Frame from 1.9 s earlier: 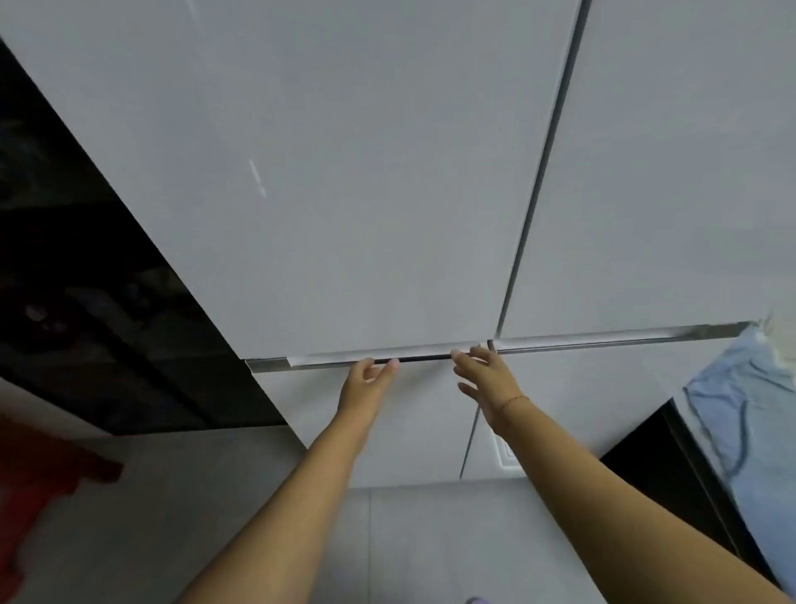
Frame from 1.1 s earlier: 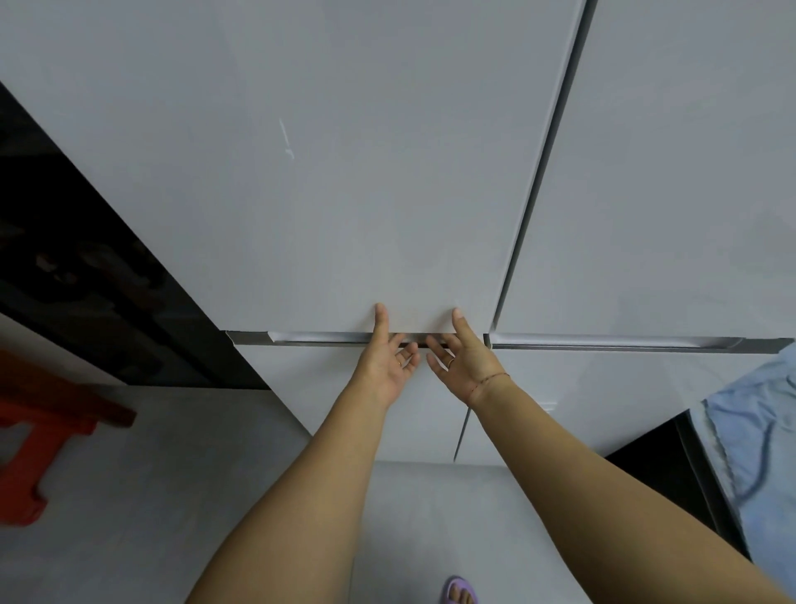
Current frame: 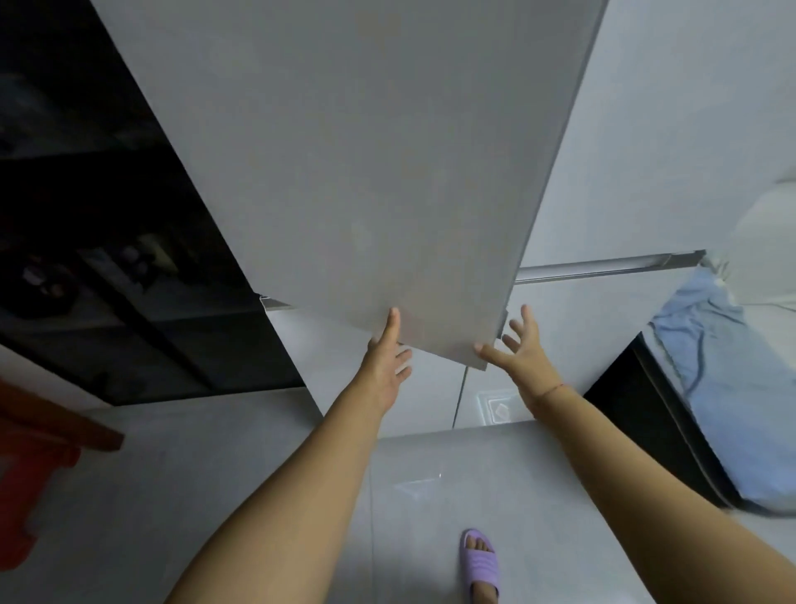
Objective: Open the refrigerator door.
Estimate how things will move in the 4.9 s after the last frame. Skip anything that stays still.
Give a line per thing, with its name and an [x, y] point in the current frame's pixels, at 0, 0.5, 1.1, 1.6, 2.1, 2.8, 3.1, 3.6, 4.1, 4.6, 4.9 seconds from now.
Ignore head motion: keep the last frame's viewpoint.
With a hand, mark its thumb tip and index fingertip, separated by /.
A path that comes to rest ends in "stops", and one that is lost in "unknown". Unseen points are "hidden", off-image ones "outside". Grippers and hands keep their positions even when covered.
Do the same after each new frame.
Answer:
white left refrigerator door: [361, 156] [325, 152] [131, 194] outside outside [236, 241] stops
white right refrigerator door: [678, 131] [678, 131] [678, 131] [678, 131] [678, 131] [678, 131] [678, 131] [678, 131] [704, 7] [744, 27] outside
left hand: [399, 305]/[401, 327] [437, 398]/[324, 302] [314, 539]/[45, 513] [14, 513]/outside outside [114, 379]/[25, 334] [421, 229]/[386, 207] [556, 143]/[496, 133] [548, 153]/[525, 148] [599, 201]/[557, 186] [693, 261]/[658, 251]
right hand: [472, 343]/[519, 306] [466, 422]/[481, 363] [367, 556]/[353, 462] outside/[122, 544] outside [300, 413]/[323, 353] [497, 283]/[509, 283] [570, 231]/[554, 257] [555, 225]/[529, 251] [573, 267]/[566, 287] [651, 322]/[667, 313]

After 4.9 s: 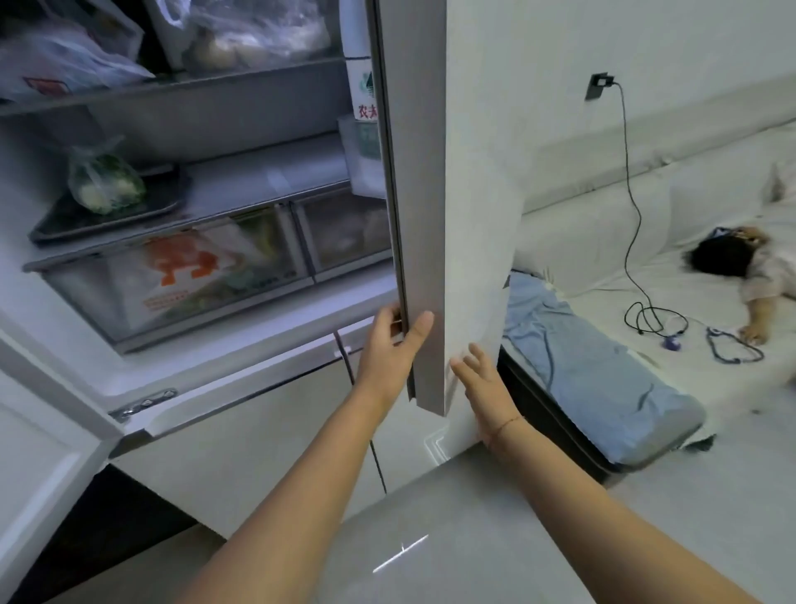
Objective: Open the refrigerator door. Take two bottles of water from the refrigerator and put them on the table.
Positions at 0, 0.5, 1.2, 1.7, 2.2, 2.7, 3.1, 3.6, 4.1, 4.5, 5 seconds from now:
white right refrigerator door: [466, 181] [740, 166] [747, 27] [733, 13] [724, 12] [712, 1] outside stops
green-capped water bottle: hidden [596, 72] [596, 72] [596, 72] [596, 72] [596, 72] [596, 72] [620, 89] [697, 74] [716, 59] outside
green-capped water bottle: [363, 87] [363, 87] [363, 87] [363, 87] [363, 87] [363, 87] [363, 87] outside outside outside outside
left hand: [432, 312]/[421, 305] [583, 322]/[555, 290] outside/[761, 225] outside/[786, 202] outside/[791, 192] outside/[794, 179] [714, 79]/[666, 85] [751, 7]/[668, 38] outside outside outside
right hand: [451, 357]/[470, 341] [627, 339]/[703, 309] [790, 265]/outside outside outside outside outside outside outside outside outside

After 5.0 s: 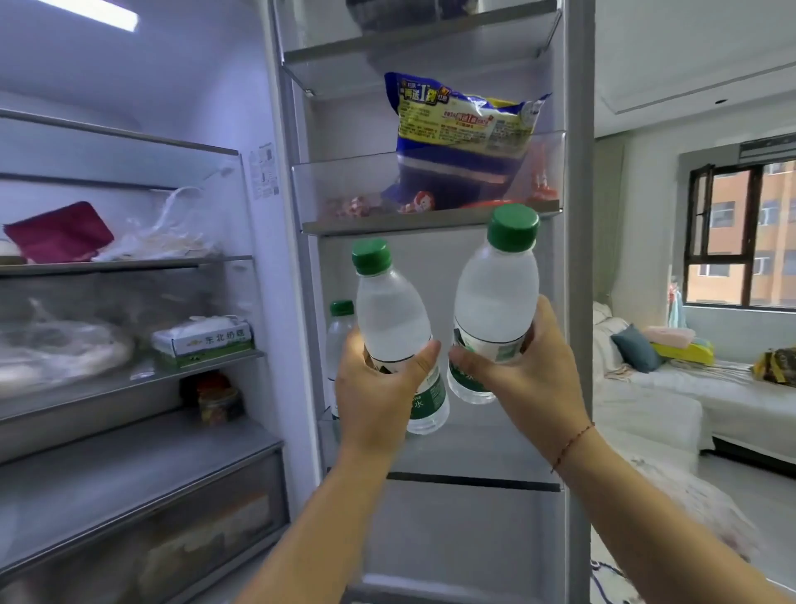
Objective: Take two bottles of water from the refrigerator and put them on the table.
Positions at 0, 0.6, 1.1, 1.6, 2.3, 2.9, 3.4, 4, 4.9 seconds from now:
green-capped water bottle: [400, 339] outside hidden hidden hidden hidden hidden hidden hidden
green-capped water bottle: [494, 309] [267, 580] hidden hidden hidden hidden hidden hidden hidden
left hand: [437, 347]/[396, 321] outside unknown
right hand: [448, 352]/[491, 299] outside unknown

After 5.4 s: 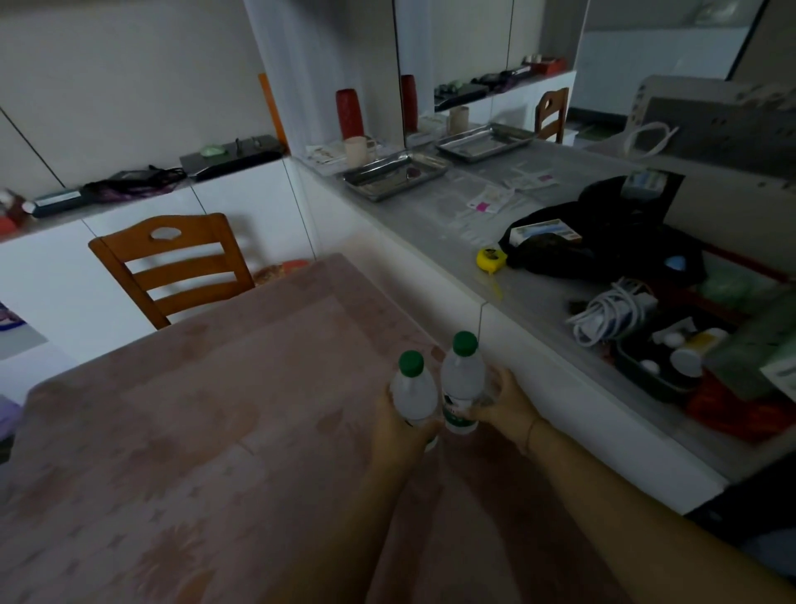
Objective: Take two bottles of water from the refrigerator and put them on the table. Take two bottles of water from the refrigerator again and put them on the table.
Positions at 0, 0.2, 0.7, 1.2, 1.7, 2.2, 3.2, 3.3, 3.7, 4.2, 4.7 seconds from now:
left hand: [445, 422]/[411, 383] [443, 441]/[376, 400] [504, 573]/[455, 501] outside unknown
right hand: [457, 410]/[482, 365] [484, 418]/[521, 363] [565, 549]/[616, 467] outside unknown

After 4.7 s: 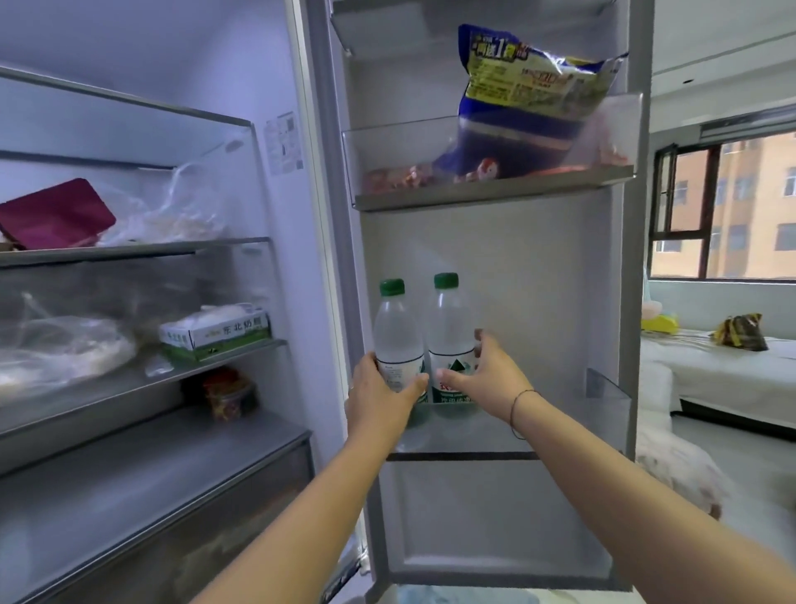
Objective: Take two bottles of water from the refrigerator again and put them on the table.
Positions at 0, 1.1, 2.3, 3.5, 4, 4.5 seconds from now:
green-capped water bottle: [400, 351] [320, 301] hidden hidden hidden hidden
green-capped water bottle: [451, 346] [451, 273] hidden hidden hidden hidden
left hand: [428, 374]/[389, 352] [372, 318]/[329, 313] unknown
right hand: [432, 370]/[470, 330] [426, 312]/[454, 271] unknown

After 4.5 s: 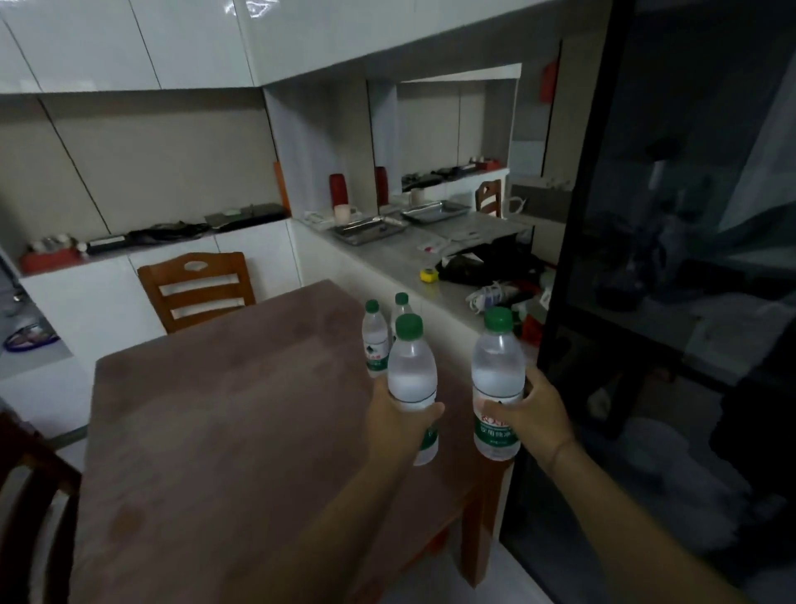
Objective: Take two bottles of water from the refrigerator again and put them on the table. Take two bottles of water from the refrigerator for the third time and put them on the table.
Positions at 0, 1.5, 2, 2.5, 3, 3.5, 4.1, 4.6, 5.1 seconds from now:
green-capped water bottle: [414, 389] [393, 356] [393, 357] [393, 357] [393, 357] [393, 357] hidden hidden hidden
green-capped water bottle: [498, 385] [425, 344] [425, 345] [425, 345] [425, 345] [425, 345] hidden hidden hidden
left hand: [441, 404]/[409, 377] [409, 360]/[393, 358] [420, 374]/[383, 366] [451, 378]/[422, 349] [485, 475]/[460, 408] outside unknown
right hand: [476, 402]/[497, 368] [412, 356]/[427, 335] [438, 357]/[466, 333] [471, 362]/[507, 334] [510, 472]/[595, 454] unknown

